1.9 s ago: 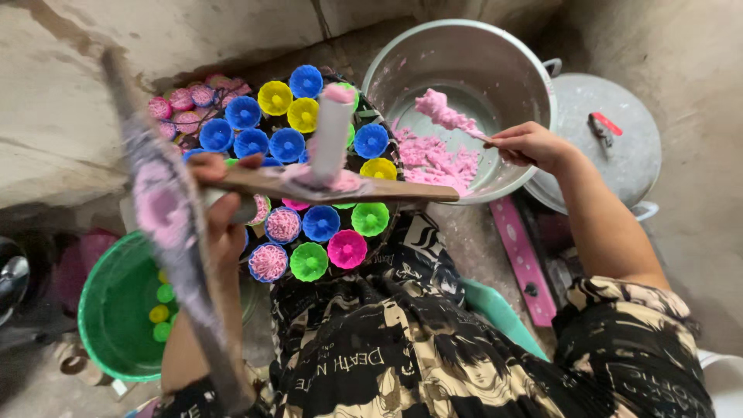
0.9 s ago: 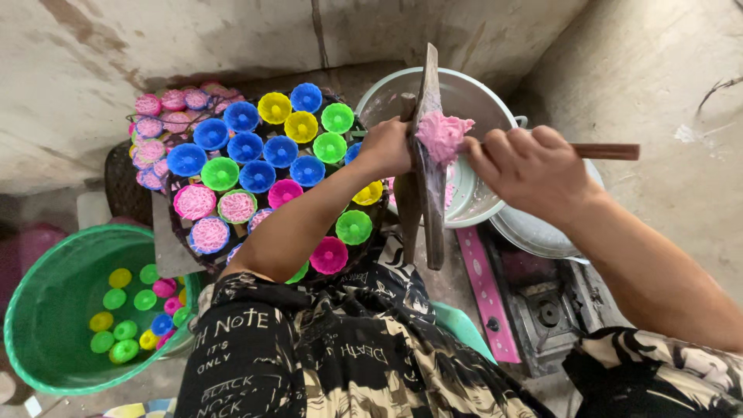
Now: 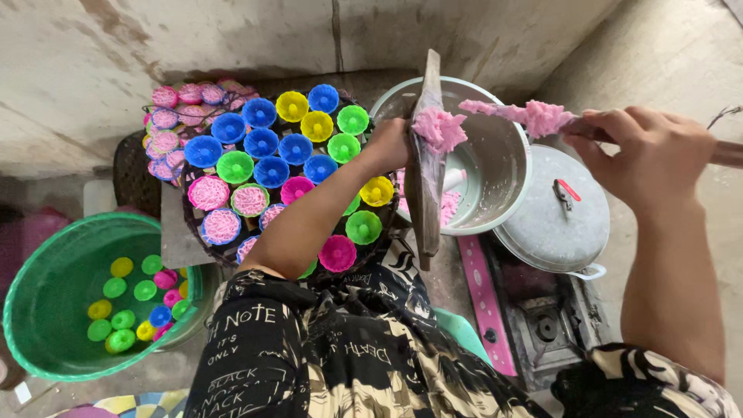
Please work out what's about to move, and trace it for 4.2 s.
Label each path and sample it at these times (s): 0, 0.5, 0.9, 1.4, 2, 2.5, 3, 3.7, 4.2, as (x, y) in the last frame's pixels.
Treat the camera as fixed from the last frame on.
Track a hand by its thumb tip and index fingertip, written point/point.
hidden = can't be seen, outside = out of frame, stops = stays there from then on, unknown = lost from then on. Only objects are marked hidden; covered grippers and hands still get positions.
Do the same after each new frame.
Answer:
wooden dough press handle with metal barrel: (428, 145) (444, 153) (438, 157) (438, 145) (423, 145) (422, 136) (342, 102) (216, 123) (198, 173)
wooden press handle with white plunger: (413, 192) (425, 204) (419, 208) (430, 191) (423, 191) (428, 206) (390, 175) (338, 195) (281, 139)
long wooden spatula: (604, 129) (580, 141) (533, 153) (496, 173) (494, 175) (510, 161) (506, 187) (492, 214) (492, 214)
left hand: (419, 139)/(418, 134) (433, 158)/(432, 147) (427, 155)/(429, 144) (430, 148)/(427, 137) (424, 147)/(422, 138) (418, 126)/(438, 129) (372, 117)/(379, 96) (262, 163)/(250, 106) (212, 198)/(202, 149)
right hand: (559, 138)/(583, 131) (533, 154)/(553, 143) (498, 155)/(494, 152) (498, 179)/(503, 177) (491, 183)/(503, 179) (500, 174)/(508, 171) (487, 192)/(495, 187) (361, 214)/(374, 168) (271, 195)/(293, 82)

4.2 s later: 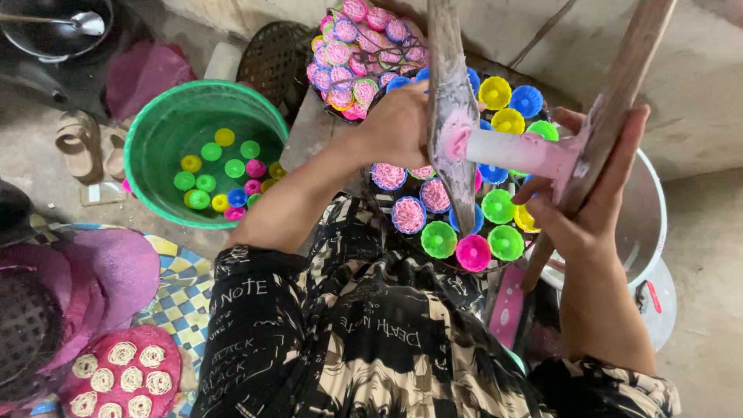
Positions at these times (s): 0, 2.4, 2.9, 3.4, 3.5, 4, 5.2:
wooden dough press handle with metal barrel: (450, 134) (443, 104) (445, 109) (486, 114) (487, 123) (468, 120) (493, 117)
wooden press handle with white plunger: (586, 160) (474, 96) (474, 102) (520, 107) (518, 116) (491, 113) (517, 114)
right hand: (533, 200)/(645, 119) (506, 142)/(498, 163) (510, 149)/(497, 176) (562, 149)/(530, 176) (561, 156)/(535, 184) (528, 151)/(517, 176) (535, 165)/(516, 181)

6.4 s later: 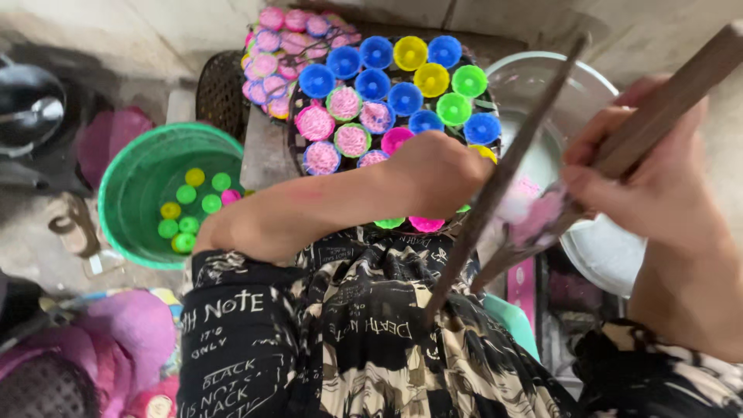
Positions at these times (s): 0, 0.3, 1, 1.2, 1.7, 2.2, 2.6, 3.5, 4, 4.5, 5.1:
wooden dough press handle with metal barrel: (505, 180) (466, 152) (468, 62) (458, 67) (452, 62) (430, 82) (476, 90) (569, 147) (547, 128) (568, 142) (552, 144)
wooden press handle with white plunger: (586, 186) (704, 162) (556, 95) (545, 99) (535, 93) (520, 107) (508, 146) (562, 111) (514, 162) (526, 171) (521, 171)
long wooden spatula: (547, 208) (547, 208) (550, 203) (532, 198) (503, 174) (534, 184) (623, 154) outside outside (740, 163) outside
left hand: (459, 194)/(462, 179) (458, 174)/(487, 129) (514, 91)/(514, 69) (504, 98)/(506, 71) (488, 100)/(493, 66) (475, 112)/(480, 84) (494, 119)/(500, 102) (561, 141)/(572, 127) (538, 121)/(545, 110) (552, 130)/(561, 116) (547, 124)/(550, 117)
right hand: (578, 159)/(598, 152) outside (547, 207)/(554, 209) (524, 191)/(527, 188) (493, 178)/(498, 175) (531, 188)/(538, 184) (634, 168)/(634, 163) (737, 150)/outside outside (677, 157)/(693, 145) (703, 165)/(735, 151)

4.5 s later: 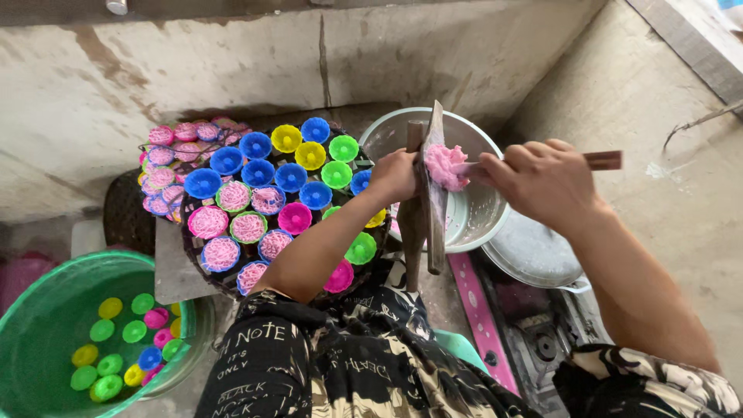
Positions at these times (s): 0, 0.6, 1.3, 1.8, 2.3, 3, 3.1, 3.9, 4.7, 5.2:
wooden dough press handle with metal barrel: (434, 176) (424, 181) (420, 174) (427, 178) (430, 161) (407, 150) (413, 157) (385, 143) (174, 171) (182, 215)
wooden press handle with white plunger: (412, 209) (409, 210) (407, 209) (408, 213) (416, 195) (417, 206) (423, 215) (403, 203) (300, 219) (238, 154)
long wooden spatula: (528, 165) (546, 157) (553, 166) (514, 162) (482, 159) (472, 201) (481, 185) (471, 200) (439, 232) (439, 232)
left hand: (418, 170)/(421, 157) (412, 167)/(414, 160) (405, 161)/(406, 157) (418, 177)/(418, 165) (414, 152)/(414, 138) (408, 154)/(403, 148) (412, 153)/(408, 148) (390, 145)/(391, 138) (237, 193)/(223, 156) (194, 235)/(170, 204)
right hand: (490, 171)/(495, 160) (512, 172)/(527, 156) (539, 177)/(554, 159) (466, 179)/(481, 166) (493, 167)/(507, 154) (476, 204)/(489, 193) (480, 192)/(493, 182) (476, 203)/(482, 192) (378, 197)/(309, 207) (243, 217)/(253, 118)

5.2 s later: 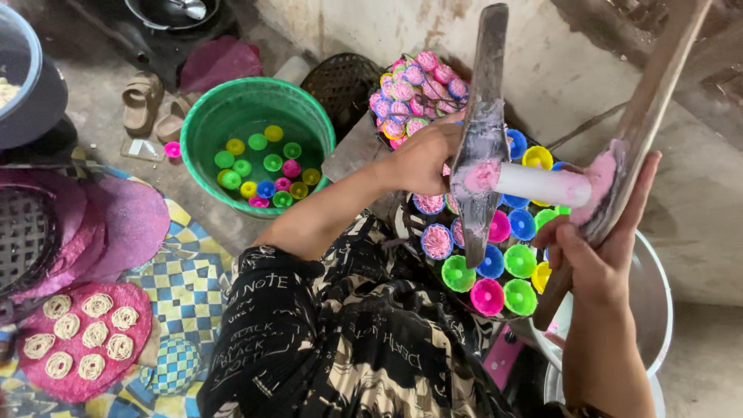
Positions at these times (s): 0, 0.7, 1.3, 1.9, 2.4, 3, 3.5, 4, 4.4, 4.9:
wooden dough press handle with metal barrel: (478, 168) (531, 153) (602, 207) (533, 183) (520, 186) (572, 209) (522, 224) (525, 222) (517, 213) (594, 241)
wooden press handle with white plunger: (609, 188) (579, 195) (701, 212) (579, 188) (559, 191) (629, 215) (561, 227) (558, 229) (545, 220) (630, 245)
left hand: (465, 186)/(483, 155) (508, 185)/(526, 148) (631, 90)/(680, 80) (527, 67)/(546, 98) (515, 83)/(510, 115) (596, 75)/(627, 101) (519, 107)/(525, 126) (524, 112)/(526, 127) (522, 107)/(524, 128) (603, 150)/(616, 172)
right hand: (562, 232)/(647, 173) (529, 239)/(611, 185) (713, 301)/(582, 254) (604, 251)/(568, 239) (573, 262)/(556, 252) (659, 275)/(568, 262) (587, 286)/(551, 294) (579, 277)/(562, 291) (562, 275)/(551, 285) (644, 312)/(583, 293)

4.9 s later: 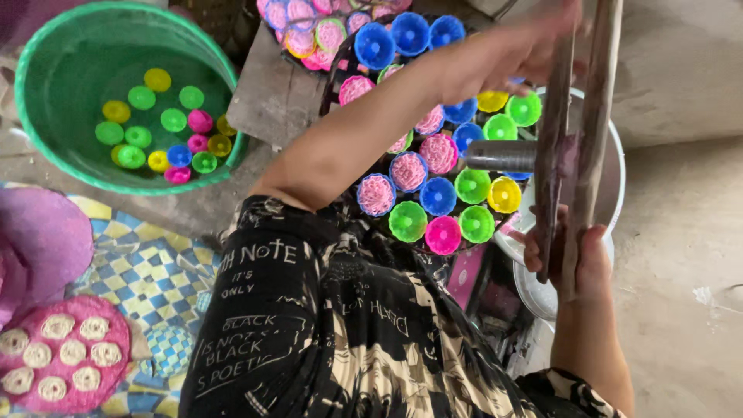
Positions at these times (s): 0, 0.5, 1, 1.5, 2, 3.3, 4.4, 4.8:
wooden dough press handle with metal barrel: (550, 153) (533, 166) (474, 188) (465, 175) (489, 169) (534, 190) (475, 171) (494, 165)
wooden press handle with white plunger: (590, 151) (568, 169) (497, 184) (491, 175) (515, 176) (555, 192) (678, 317) (645, 233)
left hand: (555, 38)/(571, 62) (529, 19)/(562, 32) (435, 25)/(478, 45) (437, 11)/(473, 41) (481, 151)/(462, 140) (491, 206)/(531, 159) (463, 189)/(471, 175) (543, 193)/(552, 163)
right hand: (607, 229)/(543, 212) (589, 227)/(523, 223) (537, 229)/(515, 250) (514, 225)/(502, 229) (529, 238)/(511, 230) (554, 255)/(521, 240) (712, 319)/outside (609, 254)/(625, 228)

